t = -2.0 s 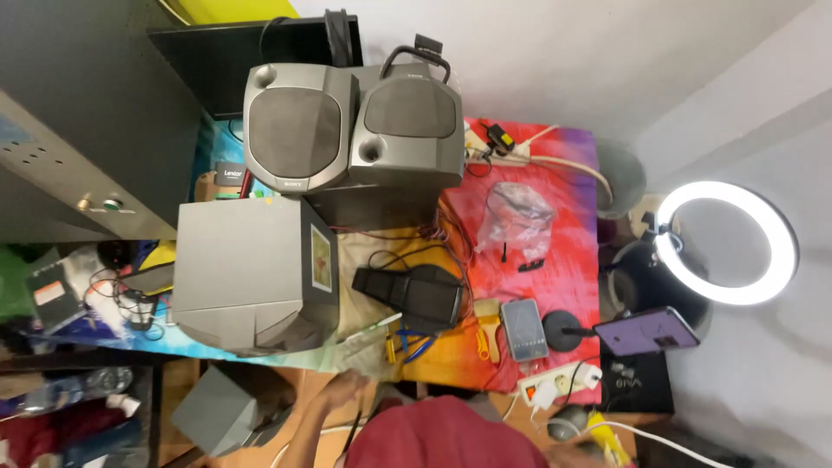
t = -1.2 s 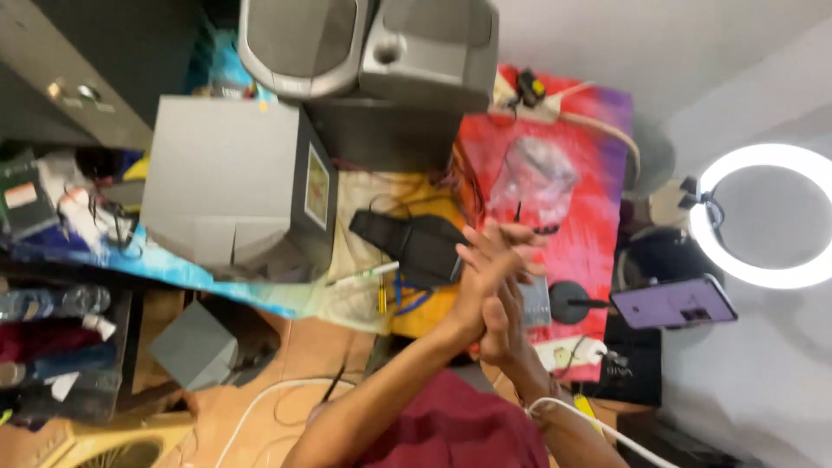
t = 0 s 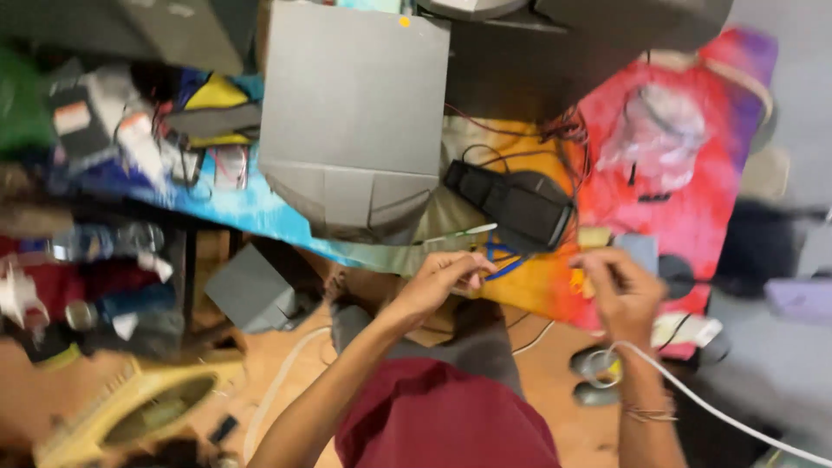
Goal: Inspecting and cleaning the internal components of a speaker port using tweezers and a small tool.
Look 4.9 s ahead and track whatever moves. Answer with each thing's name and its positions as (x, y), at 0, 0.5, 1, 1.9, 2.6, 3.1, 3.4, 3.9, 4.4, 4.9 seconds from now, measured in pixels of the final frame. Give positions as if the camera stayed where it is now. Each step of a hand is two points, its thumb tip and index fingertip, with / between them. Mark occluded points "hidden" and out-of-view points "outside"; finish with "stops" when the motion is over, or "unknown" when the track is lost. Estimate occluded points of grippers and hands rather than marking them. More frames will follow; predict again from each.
large grey Sony speaker: (354, 124) (354, 124) (354, 124) (354, 124) (354, 124) (354, 170) (371, 173) (394, 167) (393, 167) (388, 202)
white and green toothbrush: (462, 233) (462, 233) (462, 233) (462, 233) (462, 233) (462, 233) (462, 233) (462, 233) (442, 253) (424, 254)
left hand: (479, 258)/(494, 266) (444, 313)/(438, 317) (422, 365)/(420, 362) (422, 272)/(417, 259) (326, 269)/(336, 268) (295, 205)/(301, 181) (310, 233)/(309, 200) (338, 261)/(321, 219) (342, 265)/(329, 228) (356, 293)/(354, 281)
right hand: (589, 257)/(581, 260) (450, 343)/(448, 340) (460, 372)/(464, 365) (456, 277)/(463, 268) (437, 297)/(437, 287) (399, 256)/(419, 218) (399, 282)/(428, 227) (427, 260)/(446, 222) (442, 258)/(437, 254) (434, 276)/(431, 261)

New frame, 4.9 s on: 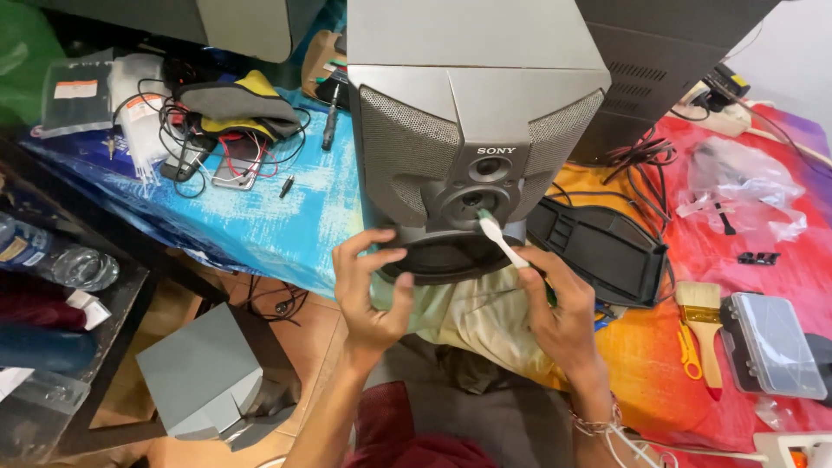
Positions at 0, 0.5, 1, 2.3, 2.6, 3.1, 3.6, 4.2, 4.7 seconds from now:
large grey Sony speaker: (468, 137) (467, 131) (463, 136) (442, 153) (442, 153) (442, 153) (442, 153) (442, 153) (473, 151)
white and green toothbrush: (504, 244) (483, 247) (515, 246) (611, 291) (628, 310) (620, 316) (613, 323) stops
metal tweezers: hidden hidden hidden hidden (583, 297) (591, 323) (578, 296) (595, 280) (561, 257)
left hand: (402, 271)/(400, 255) (433, 204)/(378, 141) (433, 209)/(388, 160) (607, 260)/(623, 253) (619, 260)/(619, 251) (585, 301)/(595, 288) (572, 285)/(576, 280) (565, 264)/(567, 241) (481, 232)/(427, 186)
right hand: (527, 271)/(518, 253) (508, 281)/(502, 265) (531, 279)/(526, 266) (603, 316)/(605, 306) (591, 314)/(594, 303) (605, 305)/(598, 310) (620, 301)/(616, 284) (573, 274)/(591, 265) (538, 240)/(585, 244)

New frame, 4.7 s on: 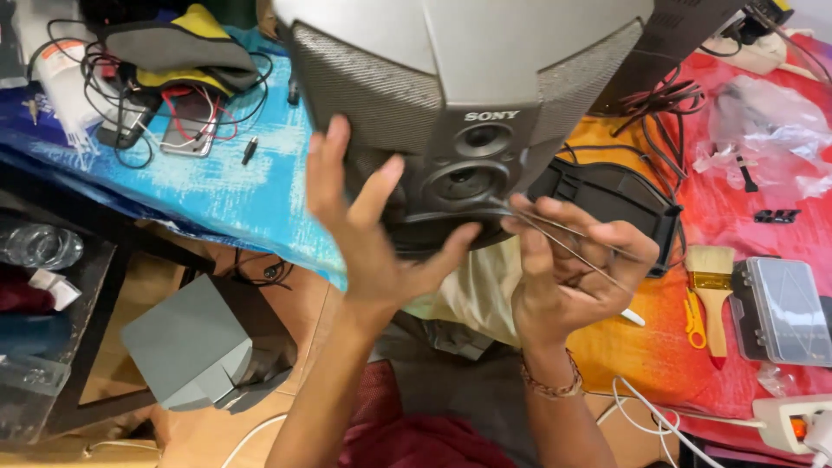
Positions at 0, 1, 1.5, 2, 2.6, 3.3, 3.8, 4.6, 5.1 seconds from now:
large grey Sony speaker: (462, 110) (479, 109) (479, 111) (479, 111) (480, 112) (478, 110) (472, 109) (461, 106) (459, 107)
metal tweezers: (566, 242) (548, 226) (548, 225) (545, 224) (547, 225) (547, 227) (564, 226) (566, 234) (567, 237)
left hand: (470, 222)/(398, 170) (472, 214)/(403, 159) (473, 212)/(402, 160) (473, 213)/(402, 160) (473, 213)/(402, 160) (472, 215)/(442, 176) (480, 213)/(465, 174) stops
right hand: (540, 231)/(599, 235) (521, 208)/(568, 228) (524, 207)/(566, 233) (525, 205)/(564, 229) (524, 204)/(560, 231) (521, 213)/(567, 233) (542, 213)/(584, 227) (542, 220)/(586, 231) (539, 221)/(586, 233)

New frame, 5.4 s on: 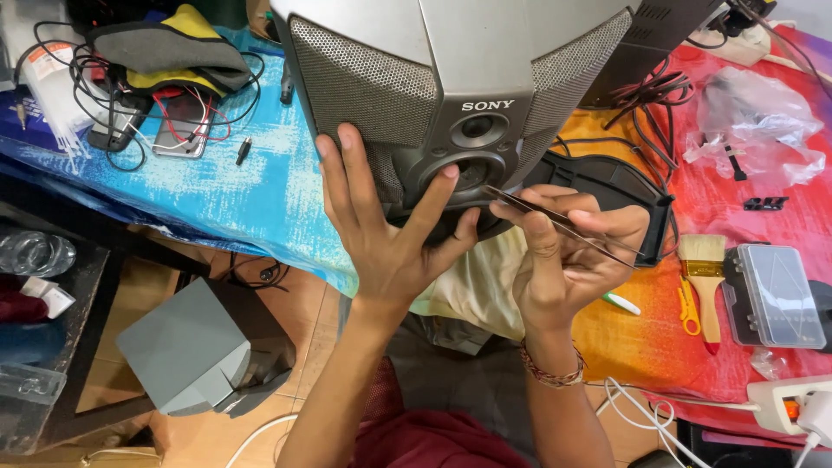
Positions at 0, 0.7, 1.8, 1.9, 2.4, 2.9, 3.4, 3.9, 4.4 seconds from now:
large grey Sony speaker: (455, 101) (456, 104) (461, 103) (465, 102) (440, 93) (441, 88) (444, 87) (461, 91) (460, 114)
metal tweezers: (562, 225) (555, 223) (548, 232) (546, 241) (567, 242) (542, 223) (526, 196) (543, 204) (586, 247)
left hand: (478, 209)/(452, 170) (470, 208)/(453, 182) (463, 217)/(448, 186) (447, 229)/(411, 198) (379, 193)/(296, 130) (411, 153)/(263, 59) (427, 169)/(289, 80) (466, 167)/(403, 89) (411, 192)/(300, 108)
right hand: (532, 211)/(578, 221) (530, 209)/(574, 220) (522, 222)/(566, 232) (518, 230)/(561, 233) (553, 231)/(549, 247) (528, 205)/(524, 226) (528, 219)/(480, 208) (551, 231)/(558, 217) (589, 258)/(558, 199)

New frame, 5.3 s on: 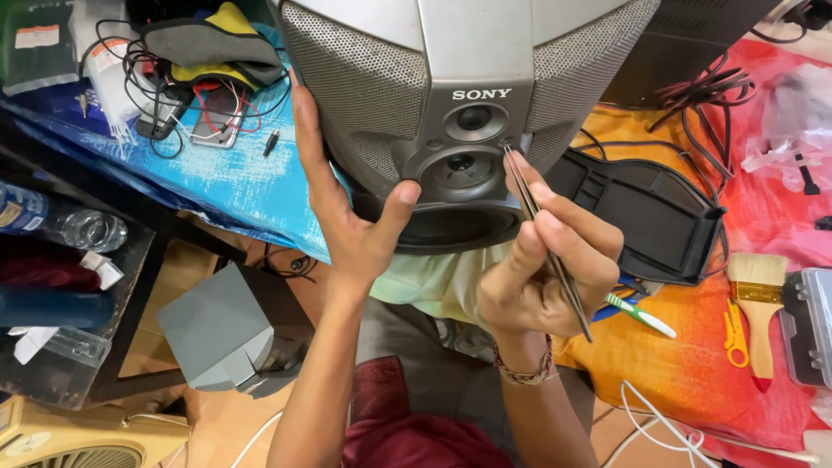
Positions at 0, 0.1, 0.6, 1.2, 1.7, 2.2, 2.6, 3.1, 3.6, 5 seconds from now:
right hand: (541, 231)/(548, 222) (541, 227)/(548, 222) (529, 224)/(531, 215) (512, 205)/(516, 199) (524, 201)/(525, 198) (531, 204)/(528, 202) (530, 208)/(532, 204) (523, 207)/(528, 203) (525, 215)/(530, 209) (525, 197)/(552, 181)

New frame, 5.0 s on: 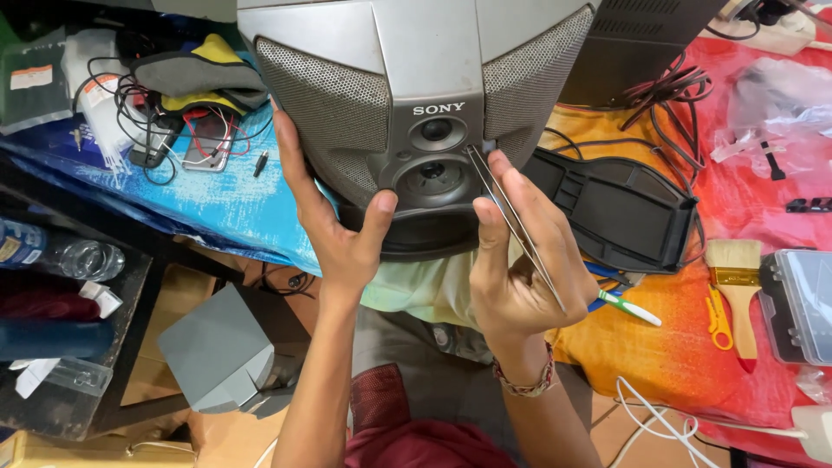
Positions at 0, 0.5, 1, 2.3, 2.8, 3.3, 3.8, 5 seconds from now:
large grey Sony speaker: (421, 114) (420, 116) (421, 112) (419, 116) (420, 113) (418, 114) (416, 100) (414, 84)
metal tweezers: (517, 229) (505, 233) (514, 229) (518, 215) (516, 218) (517, 222) (501, 231) (553, 213)
right hand: (487, 198)/(510, 182) (484, 189)/(486, 178) (493, 188)/(492, 181) (486, 162)/(484, 168) (481, 172)/(485, 173) (479, 168)/(486, 168) (464, 160)/(475, 152) (470, 144)/(478, 153)

